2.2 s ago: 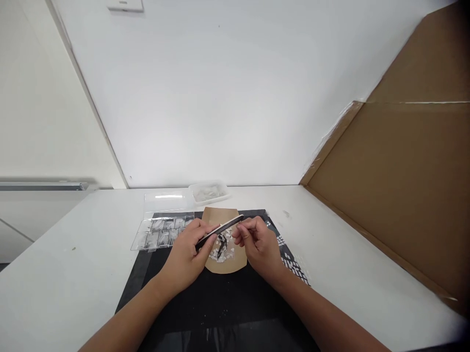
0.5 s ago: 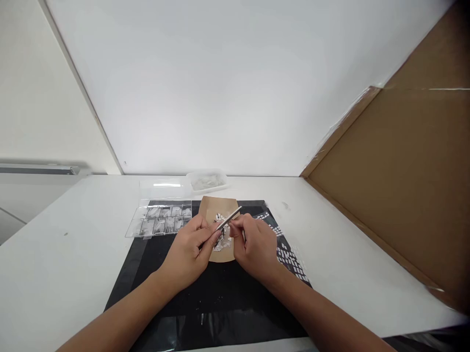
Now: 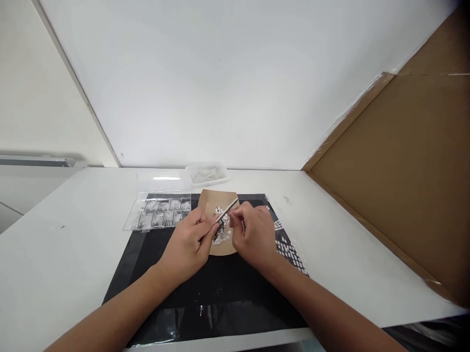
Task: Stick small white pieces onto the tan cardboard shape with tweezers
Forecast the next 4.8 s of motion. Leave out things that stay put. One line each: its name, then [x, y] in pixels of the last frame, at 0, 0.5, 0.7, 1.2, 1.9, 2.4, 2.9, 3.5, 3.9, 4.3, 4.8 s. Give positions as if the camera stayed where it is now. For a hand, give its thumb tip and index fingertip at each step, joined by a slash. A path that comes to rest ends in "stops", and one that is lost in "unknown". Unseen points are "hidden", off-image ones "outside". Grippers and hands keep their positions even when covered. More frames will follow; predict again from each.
small translucent nail tip: [228, 213] [226, 215] [231, 205] [233, 204] [225, 212] [225, 210] [225, 210] [219, 214] [225, 204] [223, 211] [227, 205]
right hand: [234, 211]/[236, 220] [233, 212]/[234, 221] [233, 209]/[235, 219] [234, 206]/[236, 216] [229, 209]/[231, 219] [229, 208]/[231, 218] [227, 208]/[228, 218] [226, 211]/[226, 219] [228, 210]/[228, 219] stops

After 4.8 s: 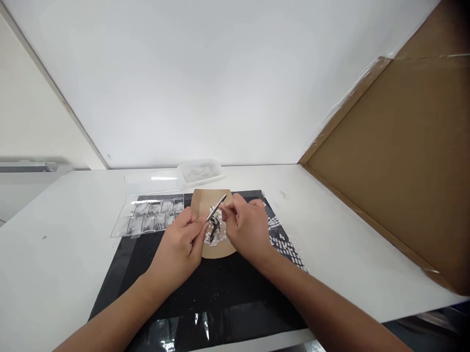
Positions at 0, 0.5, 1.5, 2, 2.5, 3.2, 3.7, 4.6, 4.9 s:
black nail file with white edge: [214, 210] [214, 208] [211, 208] [207, 208] [210, 223] [226, 232] [219, 235] [213, 236] [211, 238]
small translucent nail tip: [220, 206] [217, 209] [219, 214] [216, 217] [227, 207] [242, 187] [176, 197] [164, 202] hidden
left hand: [205, 226]/[205, 240] [203, 224]/[202, 239] [202, 221]/[211, 219] [199, 219]/[207, 216] [206, 228]/[214, 222] [217, 242]/[226, 231] [216, 242]/[224, 231] [212, 241]/[221, 230] [211, 241]/[219, 232]
right hand: [223, 211]/[223, 221] [223, 211]/[223, 220] [221, 210]/[224, 218] [218, 217]/[224, 222] [228, 205]/[230, 208] [244, 189]/[244, 185] [181, 195]/[177, 200] [167, 203]/[166, 203] [166, 206]/[166, 204]

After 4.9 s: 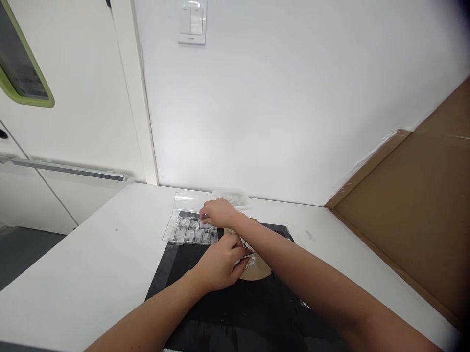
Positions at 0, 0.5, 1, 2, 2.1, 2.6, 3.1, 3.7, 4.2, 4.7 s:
black nail file with white edge: [245, 257] [247, 256] [251, 253] [241, 232] [243, 232] [254, 237] [256, 237] [254, 237] [216, 213] [209, 210]
small translucent nail tip: hidden hidden [207, 213] [262, 235] [260, 237] [255, 251] [257, 251] [256, 249] stops
left hand: [246, 260]/[253, 254] [247, 259]/[250, 256] [248, 258]/[252, 253] [240, 240]/[248, 233] [245, 246]/[250, 235] [256, 259]/[258, 245] [253, 255]/[259, 242] [249, 251]/[256, 241] [217, 223]/[217, 217] [210, 219]/[207, 220]
right hand: [204, 222]/[204, 221] [206, 222]/[206, 222] [207, 216]/[208, 216] [264, 235]/[261, 233] [262, 239]/[260, 238] [258, 250]/[257, 249] [261, 250]/[259, 247] [261, 246]/[258, 250] [263, 243]/[257, 250] [261, 248]/[261, 252]

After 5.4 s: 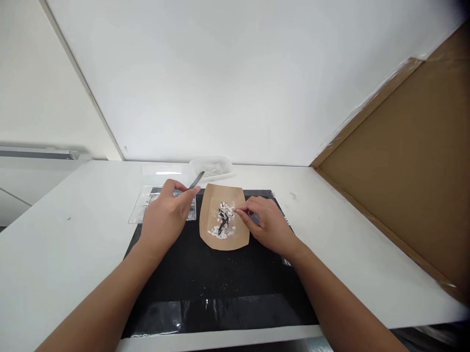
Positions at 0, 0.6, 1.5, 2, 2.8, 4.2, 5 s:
black nail file with white edge: [193, 185] [191, 179] [211, 199] [215, 200] [211, 199] [219, 203] [218, 202]
small translucent nail tip: [234, 209] [209, 209] [233, 195] [236, 195] [225, 203] [229, 196] [226, 196]
left hand: [189, 197]/[197, 189] [186, 192]/[192, 180] [208, 203]/[215, 194] [212, 206]/[218, 198] [210, 204]/[214, 198] [215, 210]/[221, 214] [215, 209]/[218, 221]
right hand: [238, 211]/[237, 215] [211, 211]/[210, 207] [233, 195]/[237, 195] [235, 192]/[236, 201] [229, 203]/[231, 207] [230, 200]/[230, 205] [228, 200]/[229, 207]

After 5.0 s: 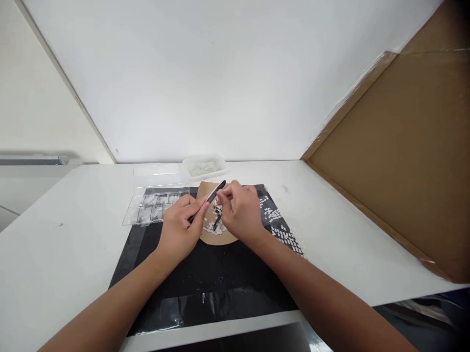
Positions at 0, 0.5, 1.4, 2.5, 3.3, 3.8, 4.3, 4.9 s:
small translucent nail tip: [218, 193] [222, 188] [217, 196] [215, 193] [212, 199] [212, 200] [212, 201] [217, 192]
left hand: [207, 205]/[211, 217] [208, 205]/[208, 224] [207, 206]/[207, 225] [206, 204]/[204, 228] stops

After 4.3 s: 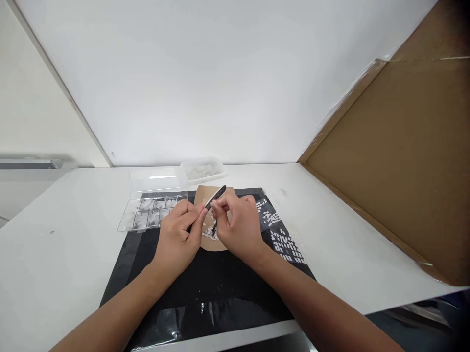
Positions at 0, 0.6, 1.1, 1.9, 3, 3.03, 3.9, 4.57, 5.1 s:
small translucent nail tip: [211, 203] [216, 195] [218, 195] [216, 198] [219, 191] [217, 191] [217, 197] stops

